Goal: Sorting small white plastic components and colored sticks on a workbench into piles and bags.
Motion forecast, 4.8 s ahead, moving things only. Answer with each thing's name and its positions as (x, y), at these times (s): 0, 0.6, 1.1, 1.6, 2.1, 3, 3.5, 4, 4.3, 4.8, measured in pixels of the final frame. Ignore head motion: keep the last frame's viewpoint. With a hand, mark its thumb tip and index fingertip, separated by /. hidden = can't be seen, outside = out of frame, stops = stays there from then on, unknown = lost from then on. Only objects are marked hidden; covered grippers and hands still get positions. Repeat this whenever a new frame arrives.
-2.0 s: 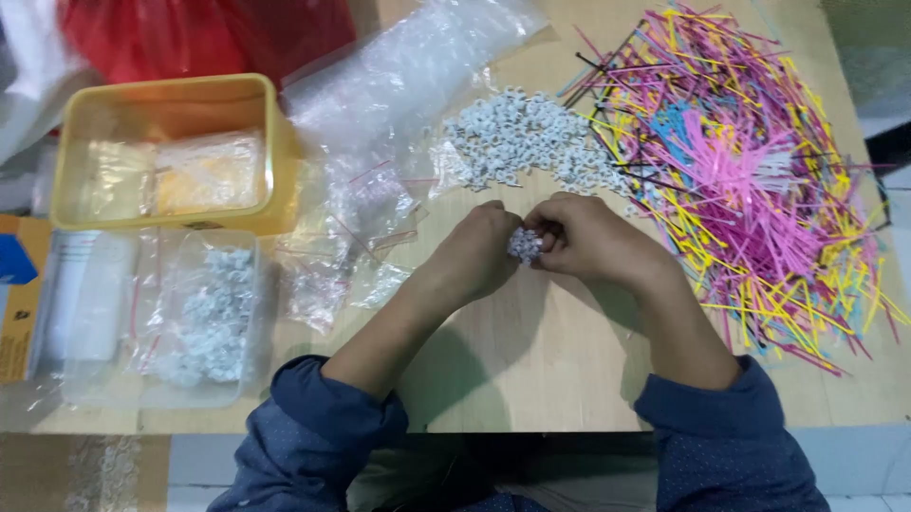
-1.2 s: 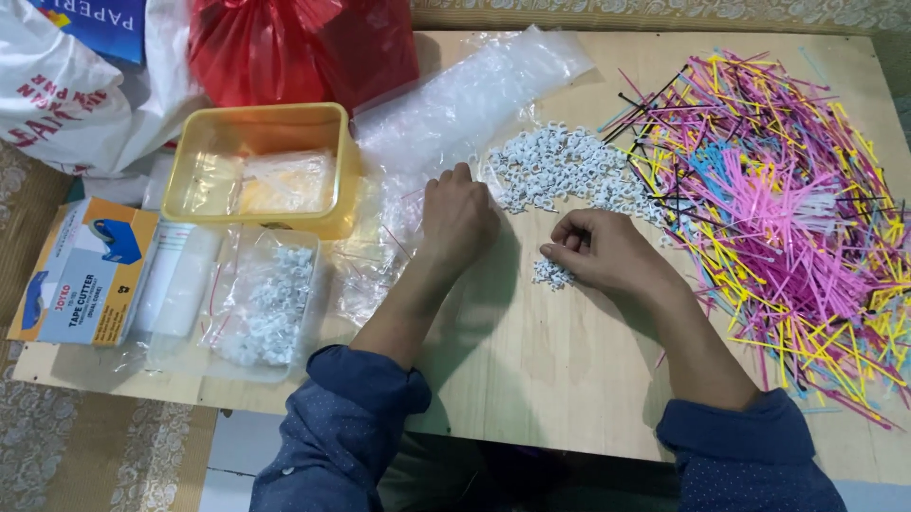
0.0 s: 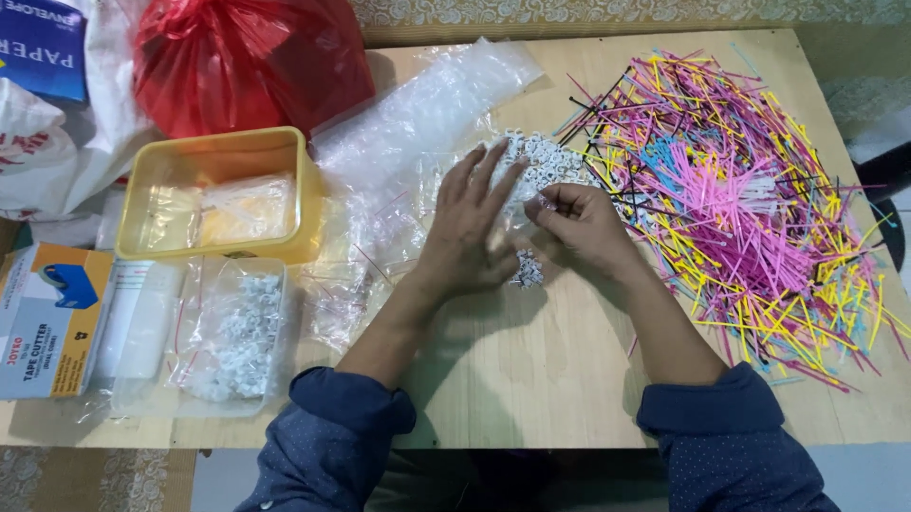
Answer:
small clear zip bag: (530, 206) (516, 225) (505, 223) (505, 216) (506, 225) (508, 206) (515, 207) (516, 192) (505, 198) (528, 218)
left hand: (511, 247)/(525, 159) (538, 264)/(528, 211) (527, 244)/(516, 197) (522, 233)/(513, 187) (526, 240)/(520, 196) (518, 216)/(499, 201) (512, 200)/(526, 193) (513, 218)/(509, 223) (510, 229)/(505, 239) (526, 236)/(535, 189)
right hand: (527, 212)/(527, 208) (511, 234)/(519, 195) (516, 228)/(515, 221) (515, 217)/(515, 225) (511, 229)/(511, 227) (525, 215)/(520, 213) (516, 215)/(522, 205) (539, 199)/(539, 199) (521, 212)/(518, 210) (532, 214)/(523, 212)

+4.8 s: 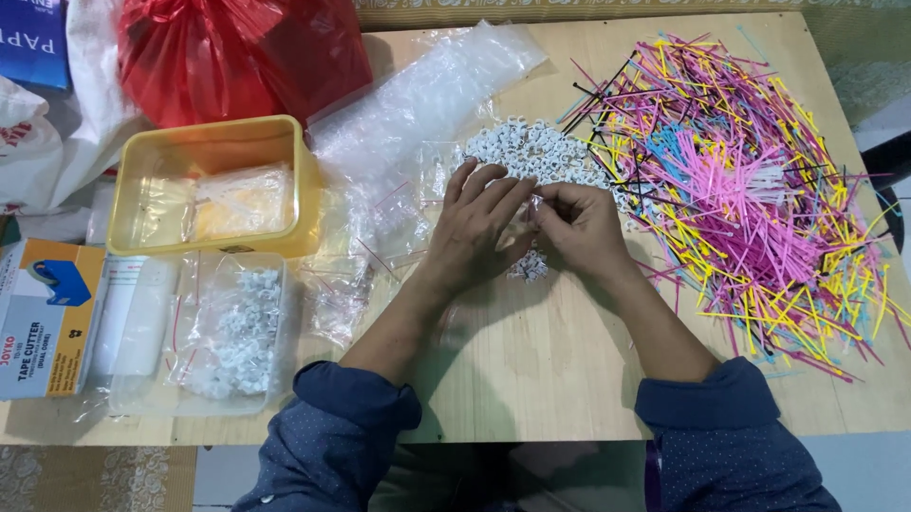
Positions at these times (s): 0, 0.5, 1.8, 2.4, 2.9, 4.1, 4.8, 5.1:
small clear zip bag: (530, 210) (520, 214) (494, 215) (497, 223) (511, 226) (493, 216) stops
small bunch of white plastic clips: (530, 266) (530, 266) hidden (527, 272) (537, 268) (531, 260) (491, 225) (491, 226)
left hand: (527, 229)/(537, 181) (522, 233)/(527, 191) (507, 221)/(502, 174) (510, 235)/(510, 187) (529, 243)/(532, 194) (518, 226)/(514, 179) (520, 228)/(518, 183) (521, 234)/(520, 188)
right hand: (534, 206)/(525, 205) (522, 220)/(526, 206) (530, 281)/(501, 258) (526, 260)/(514, 254) (539, 222)/(528, 206) (502, 282)/(516, 237) (541, 281)/(518, 275) (535, 273)/(521, 277)

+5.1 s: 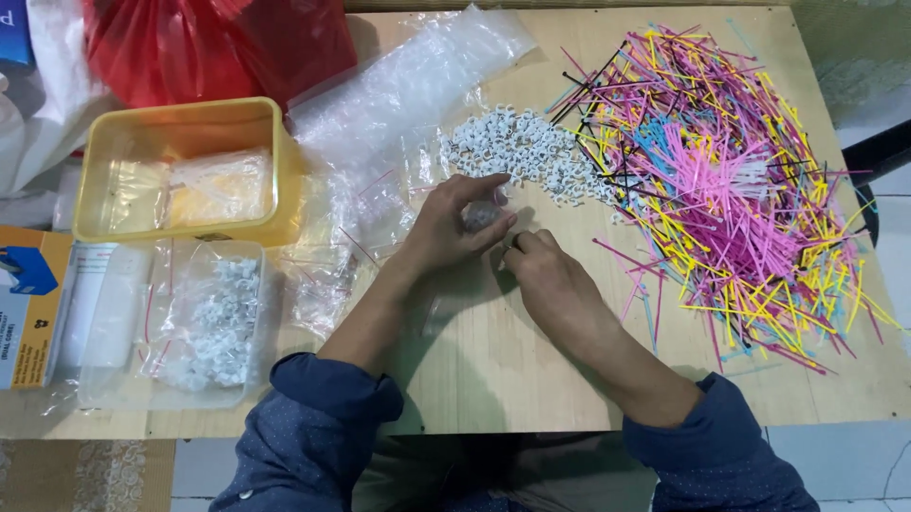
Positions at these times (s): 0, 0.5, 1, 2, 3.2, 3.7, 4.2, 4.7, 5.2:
small clear zip bag: (484, 212) (496, 225) (493, 224) (466, 216) (448, 179) (483, 218) (418, 167) (427, 164) (436, 170)
small bunch of white plastic clips: (480, 216) (493, 230) (489, 229) (464, 219) (447, 186) (479, 223) (411, 176) hidden hidden
left hand: (509, 225)/(510, 178) (522, 243)/(523, 195) (521, 243)/(517, 194) (494, 223)/(493, 177) (468, 186)/(460, 149) (508, 231)/(507, 179) (447, 168)/(426, 126) (456, 170)/(438, 130) (466, 177)/(449, 135)
right hand: (523, 265)/(508, 268) (528, 218)/(519, 202) (529, 213)/(522, 193) (506, 281)/(496, 276) (528, 252)/(525, 247) (517, 203)/(509, 195) (453, 219)/(458, 200) (453, 213)/(462, 189) (467, 225)/(467, 218)

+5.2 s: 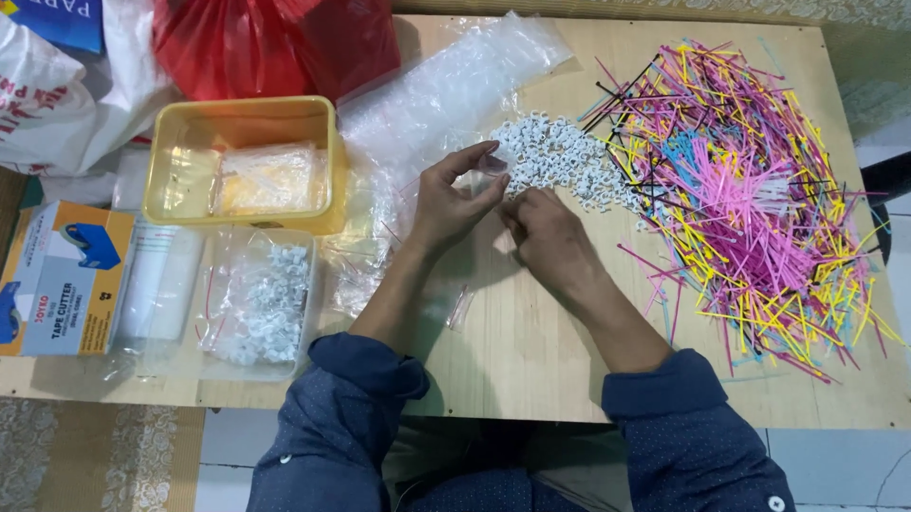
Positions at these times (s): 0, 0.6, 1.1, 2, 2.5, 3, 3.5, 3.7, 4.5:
small clear zip bag: (484, 172) (496, 186) (508, 194) (512, 202) (523, 196) (524, 195) (527, 177) (527, 174) (242, 293)
small bunch of white plastic clips: hidden hidden (501, 200) (509, 206) (517, 214) (522, 206) (528, 194) (526, 192) hidden
left hand: (512, 181)/(498, 141) (524, 193)/(514, 155) (537, 207)/(527, 162) (540, 214)/(535, 167) (522, 180)/(535, 148) (515, 171)/(520, 152) (508, 175)/(509, 158) (513, 168)/(517, 159) (205, 301)/(153, 274)
right hand: (506, 224)/(505, 218) (518, 237)/(518, 239) (548, 193)/(552, 183) (584, 158)/(573, 176) (530, 216)/(536, 153) (527, 207)/(525, 197) (542, 180)/(537, 171) (544, 174)/(539, 170) (280, 278)/(267, 264)

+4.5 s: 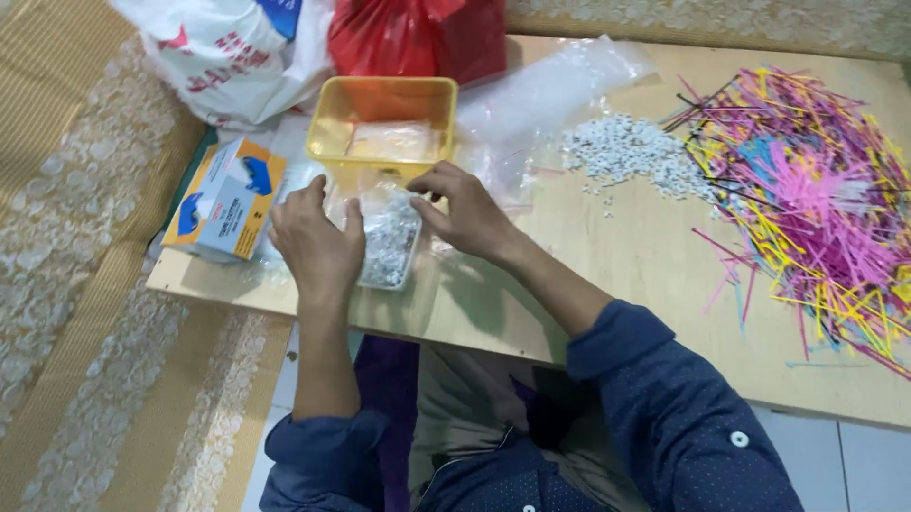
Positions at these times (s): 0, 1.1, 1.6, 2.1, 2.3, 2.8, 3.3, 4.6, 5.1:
bundle of pink cable ties: hidden hidden (812, 171) (824, 153) (811, 163) (792, 160) (823, 150) (738, 138) (723, 145)
left hand: (355, 209)/(324, 181) (602, 179)/(618, 155) (613, 184)/(626, 162) (687, 171)/(700, 156) (710, 179)/(728, 163) (697, 185)/(713, 173) (699, 189)/(713, 177) (706, 146)/(724, 152) (712, 156)/(720, 172)
right hand: (413, 200)/(405, 188) (631, 187)/(632, 174) (639, 180)/(636, 174) (803, 160)/(839, 161) (784, 181)/(818, 175) (774, 179)/(797, 169) (784, 177)/(790, 174) (729, 129)/(723, 138) (711, 134)/(705, 142)

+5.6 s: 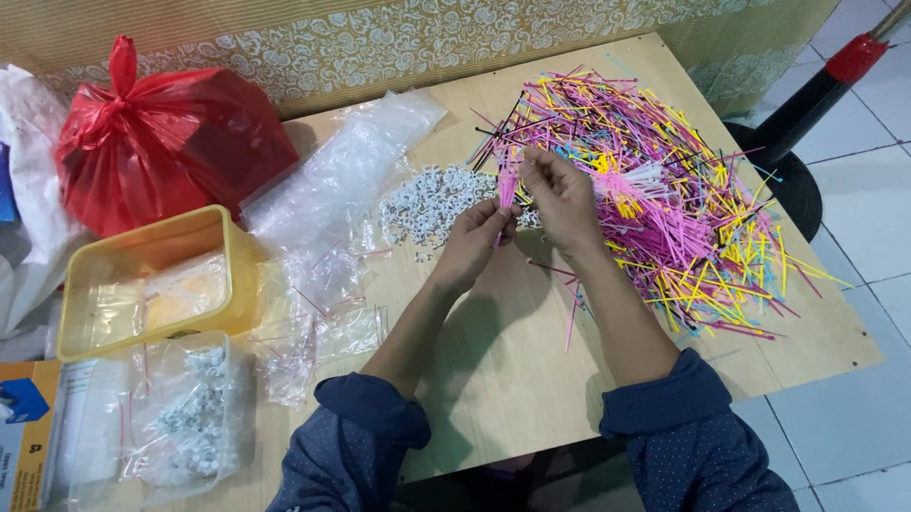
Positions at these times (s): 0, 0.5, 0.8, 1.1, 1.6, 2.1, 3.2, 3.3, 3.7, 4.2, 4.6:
bundle of pink cable ties: (507, 192) (521, 202) (533, 204) (535, 205) (508, 222) (487, 209) (453, 302) (460, 309) (451, 297) stops
left hand: (507, 208)/(520, 216) (517, 219)/(530, 228) (518, 223)/(531, 233) (521, 226)/(537, 235) (515, 218)/(529, 228) (490, 199)/(508, 209) (450, 302)/(445, 314) (449, 300)/(448, 306) (523, 273)/(518, 262) (532, 249)/(537, 238) (531, 252)/(536, 242)
right hand: (522, 162)/(519, 160) (534, 157)/(511, 162) (551, 156)/(540, 151) (552, 153)/(531, 160) (511, 173)/(494, 204) (518, 168)/(499, 169) (465, 288)/(477, 305) (480, 265)/(489, 279) (522, 208)/(525, 215) (618, 199)/(626, 200) (603, 195)/(620, 192)

